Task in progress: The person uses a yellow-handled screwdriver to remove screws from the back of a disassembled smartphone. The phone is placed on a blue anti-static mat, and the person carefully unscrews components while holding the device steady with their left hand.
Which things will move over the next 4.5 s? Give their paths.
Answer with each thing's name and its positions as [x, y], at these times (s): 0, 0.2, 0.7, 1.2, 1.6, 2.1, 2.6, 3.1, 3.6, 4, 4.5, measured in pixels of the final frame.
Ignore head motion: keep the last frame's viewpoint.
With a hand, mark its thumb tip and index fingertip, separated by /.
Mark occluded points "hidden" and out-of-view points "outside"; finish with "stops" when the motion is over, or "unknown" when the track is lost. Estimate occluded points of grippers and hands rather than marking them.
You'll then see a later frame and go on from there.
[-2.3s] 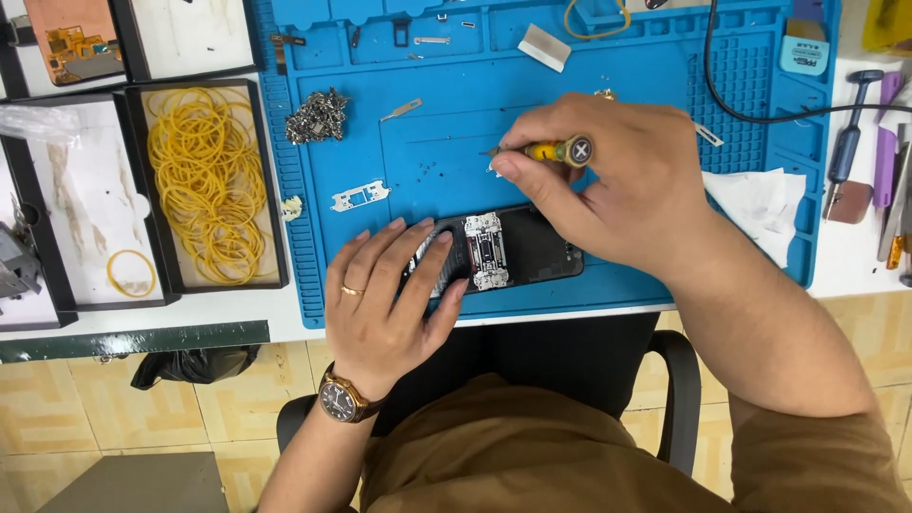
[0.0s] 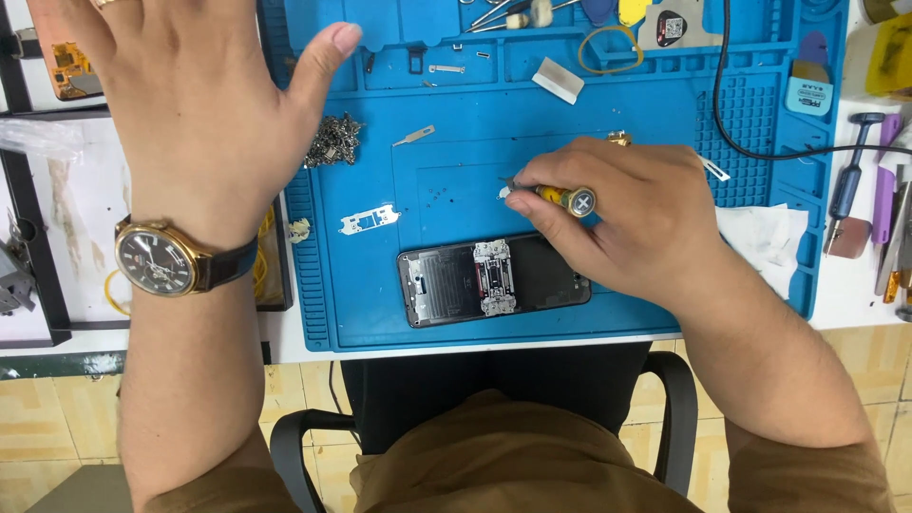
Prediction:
yellow-handled screwdriver: [553, 197] [553, 195] [562, 188] [559, 193] [555, 199] [558, 200] [560, 178] [557, 161] [511, 188] [524, 190] [524, 208]
left hand: [359, 31]/outside [375, 53]/outside [401, 93]/outside [428, 86]/outside [443, 58]/outside [367, 144]/[279, 24] [472, 324]/[461, 290] [465, 322]/[463, 293] [465, 324]/[462, 293] [455, 319]/[452, 290] [455, 315]/[451, 285]
right hand: [509, 207]/[525, 178] [508, 207]/[524, 178] [520, 198]/[532, 167] [520, 200]/[529, 177] [517, 202]/[528, 183] [520, 207]/[528, 183] [526, 187]/[526, 160] [530, 172]/[519, 147] [482, 198]/[485, 174] [491, 201]/[491, 180] [495, 218]/[499, 214]

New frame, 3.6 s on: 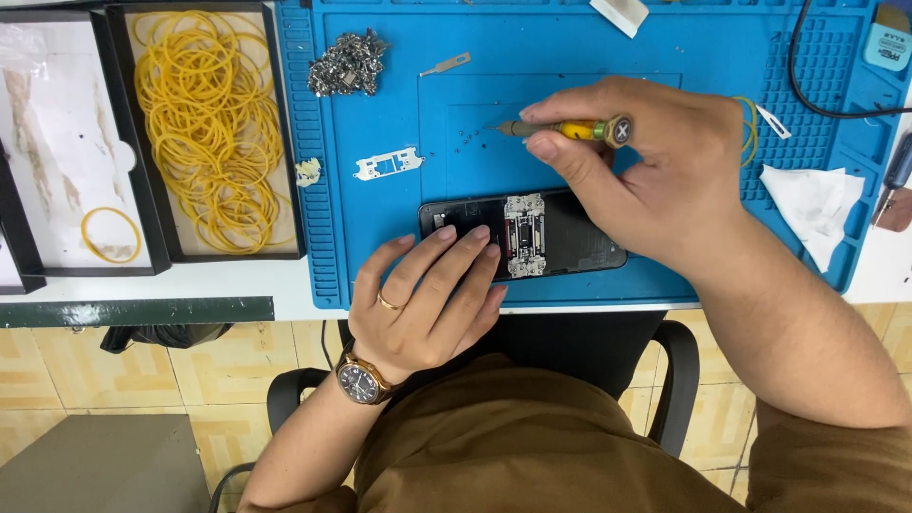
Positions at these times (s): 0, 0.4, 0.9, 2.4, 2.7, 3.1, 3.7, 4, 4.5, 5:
yellow-handled screwdriver: [570, 130] [587, 132] [583, 155] [545, 228] [618, 165] [663, 115] [585, 183] [563, 188] [557, 201] [550, 204]
left hand: [499, 287]/[495, 252] [490, 281]/[485, 249] [490, 277]/[484, 244] [494, 253]/[484, 251] [480, 257]/[477, 264] [496, 139]/[471, 189] [470, 247]/[465, 228] [498, 265]/[497, 238] [493, 266]/[493, 235] [492, 264]/[492, 232]
right hand: [535, 141]/[538, 112] [547, 145]/[545, 120] [551, 166]/[549, 162] [514, 254]/[506, 232] [587, 181]/[563, 168] [635, 126]/[608, 117] [546, 203]/[554, 177] [527, 208]/[539, 189] [517, 226]/[533, 191] [531, 210]/[524, 202]

